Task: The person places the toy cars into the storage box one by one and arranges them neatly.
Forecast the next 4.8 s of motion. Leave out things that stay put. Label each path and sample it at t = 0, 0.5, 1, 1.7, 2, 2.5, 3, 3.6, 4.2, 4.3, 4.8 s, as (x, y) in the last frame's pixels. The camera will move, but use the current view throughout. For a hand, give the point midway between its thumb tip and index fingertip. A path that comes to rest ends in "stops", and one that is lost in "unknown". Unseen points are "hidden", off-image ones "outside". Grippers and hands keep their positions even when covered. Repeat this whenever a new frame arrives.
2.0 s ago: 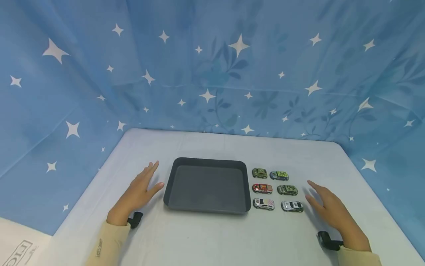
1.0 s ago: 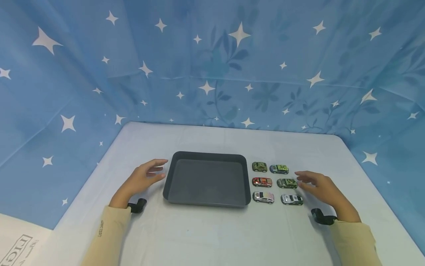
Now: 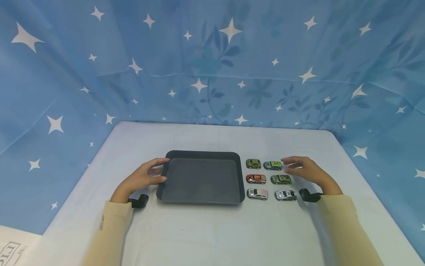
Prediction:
lime green and blue toy car: (273, 166) (273, 166) (273, 166) (273, 165) (273, 165) (273, 163) (272, 162) (267, 160) (259, 160) (258, 160) (250, 160)
right hand: (286, 166) (281, 164) (278, 165) (278, 167) (278, 166) (278, 164) (277, 163) (272, 162) (265, 161) (263, 161) (255, 161)

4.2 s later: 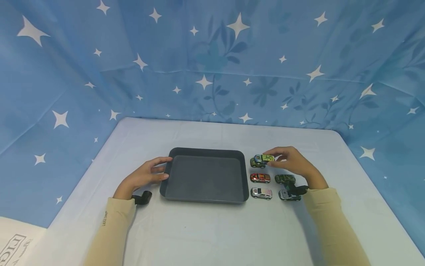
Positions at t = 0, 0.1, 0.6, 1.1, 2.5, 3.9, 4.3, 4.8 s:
lime green and blue toy car: (264, 159) (263, 159) (255, 159) (247, 159) (226, 158) (208, 160) (203, 160) (198, 159)
right hand: (270, 160) (268, 160) (260, 160) (252, 161) (230, 158) (213, 162) (208, 161) (202, 161)

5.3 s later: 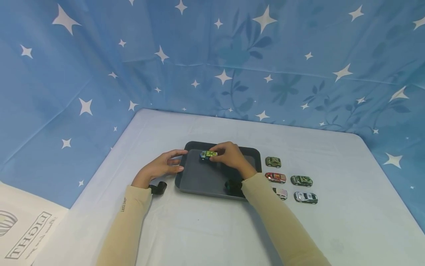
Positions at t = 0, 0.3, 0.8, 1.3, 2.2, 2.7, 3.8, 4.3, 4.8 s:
lime green and blue toy car: (209, 154) (206, 154) (202, 155) stops
right hand: (213, 156) (210, 155) (206, 156) (203, 157) (213, 156) (220, 159) (240, 160) (251, 163) (261, 167)

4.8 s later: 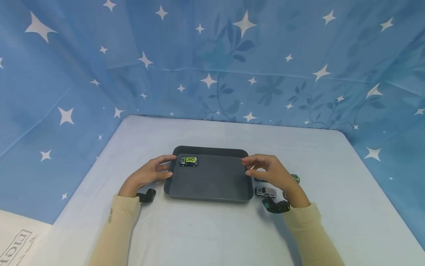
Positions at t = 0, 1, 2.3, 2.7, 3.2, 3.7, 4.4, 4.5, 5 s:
right hand: (248, 168) (268, 174) (288, 178) (295, 177) stops

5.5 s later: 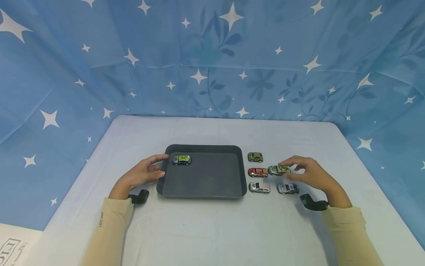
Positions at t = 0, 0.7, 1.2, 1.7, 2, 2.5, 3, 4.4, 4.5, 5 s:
green camouflage toy car: (279, 170) (270, 170) (264, 171) (256, 169) (252, 170) (245, 171) (238, 172) (216, 174) (215, 174) (209, 175)
right hand: (285, 172) (277, 172) (270, 172) (262, 172) (258, 172) (251, 173) (245, 174) (223, 176) (222, 176) (215, 176)

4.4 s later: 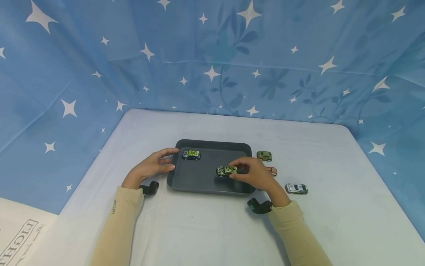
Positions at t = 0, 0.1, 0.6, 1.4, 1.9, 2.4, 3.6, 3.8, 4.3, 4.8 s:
green camouflage toy car: (226, 171) (225, 171) (220, 171) (209, 170) (205, 170) (200, 169) (192, 166) (191, 166) stops
right hand: (233, 172) (232, 173) (225, 173) (214, 172) (209, 171) (205, 171) (197, 167) stops

